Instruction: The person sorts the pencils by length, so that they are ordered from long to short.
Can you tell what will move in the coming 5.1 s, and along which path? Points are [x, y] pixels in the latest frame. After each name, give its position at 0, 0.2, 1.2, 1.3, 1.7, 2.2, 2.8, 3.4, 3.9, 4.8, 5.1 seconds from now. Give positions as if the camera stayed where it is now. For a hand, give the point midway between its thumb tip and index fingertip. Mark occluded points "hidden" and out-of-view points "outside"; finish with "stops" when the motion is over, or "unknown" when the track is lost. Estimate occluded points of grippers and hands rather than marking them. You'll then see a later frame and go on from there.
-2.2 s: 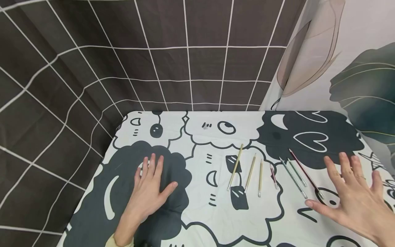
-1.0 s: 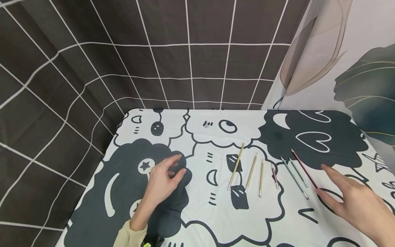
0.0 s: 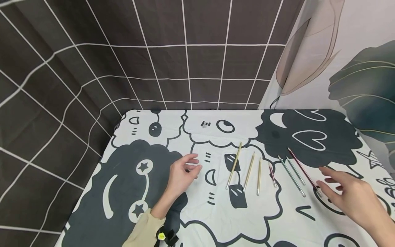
left hand: [202, 161] [205, 162] [228, 163] [230, 163] [232, 165] [234, 166] [236, 167] stops
right hand: [326, 177] [325, 177] [324, 176] [324, 176] [323, 175] [321, 175] [321, 175] [317, 173] [316, 173] stops

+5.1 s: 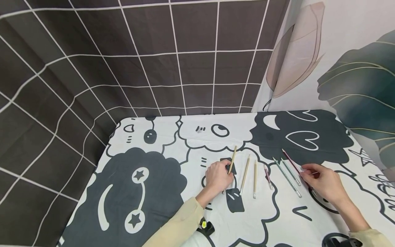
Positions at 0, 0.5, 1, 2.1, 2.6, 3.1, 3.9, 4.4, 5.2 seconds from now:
long yellow pencil: [230, 169] [230, 170] [230, 170] [228, 168] [226, 167] [223, 166] [217, 165] [210, 165] [204, 166]
long red pencil: [299, 173] [299, 173] [300, 173] [303, 172] [301, 171] [298, 171] [286, 170] [273, 168] [256, 169]
left hand: [234, 169] [233, 169] [233, 169] [231, 168] [230, 167] [227, 166] [219, 165] [212, 165] [207, 166]
right hand: [308, 172] [305, 173] [305, 173] [310, 174] [307, 174] [305, 173] [291, 171] [279, 168] [260, 168]

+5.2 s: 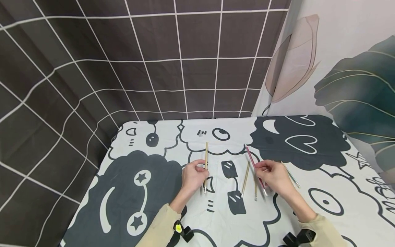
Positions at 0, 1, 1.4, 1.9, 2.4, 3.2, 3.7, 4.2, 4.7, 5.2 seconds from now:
long yellow pencil: [206, 167] [198, 169] [194, 170] [191, 172] stops
long red pencil: [257, 171] [236, 173] [230, 175] [221, 177] [212, 177] [203, 177] [200, 176] [198, 175] [197, 176] [194, 176]
left hand: [208, 168] [200, 169] [196, 170] [193, 170] stops
right hand: [261, 170] [241, 171] [234, 171] [227, 174] [218, 175] [209, 176] [205, 175] [203, 174] [201, 174] [200, 174]

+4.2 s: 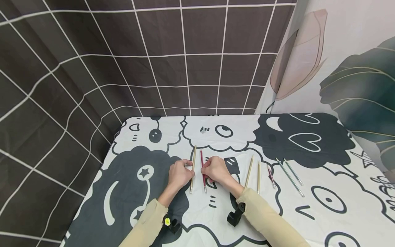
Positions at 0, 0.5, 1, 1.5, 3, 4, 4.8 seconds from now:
long red pencil: [203, 171] [202, 171] [198, 171] [198, 171] [212, 169] stops
left hand: [194, 169] [194, 169] [194, 168] [194, 168] [194, 165] [215, 169] [223, 172]
right hand: [206, 171] [204, 171] [202, 171] [203, 172] [208, 170] [236, 165] [259, 169]

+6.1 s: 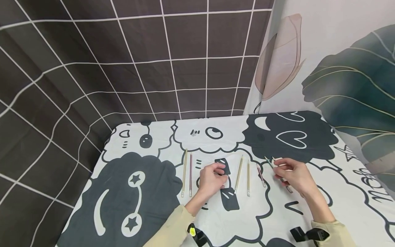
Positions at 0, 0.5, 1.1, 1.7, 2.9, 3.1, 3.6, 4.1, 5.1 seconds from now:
left hand: [229, 173] [234, 172] [237, 172] [239, 172] [241, 173] stops
right hand: [278, 168] [282, 169] [285, 171] [286, 171] [286, 172] stops

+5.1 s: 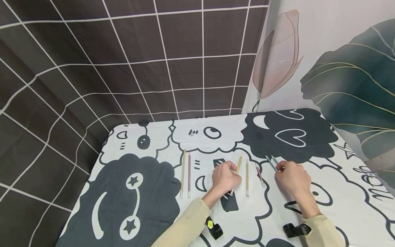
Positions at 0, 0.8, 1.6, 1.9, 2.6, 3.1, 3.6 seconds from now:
medium yellow pencil: [236, 174] [234, 173] [228, 171] [223, 171] [217, 170] [211, 171] [207, 172]
longer green pencil: [276, 172] [276, 171] [267, 171] [265, 171] [259, 171] [251, 172] [244, 173]
left hand: [240, 176] [238, 175] [231, 173] [227, 172] [220, 172] [213, 172] [209, 173]
right hand: [284, 174] [282, 171] [272, 171] [269, 171] [263, 170] [255, 170] [248, 171]

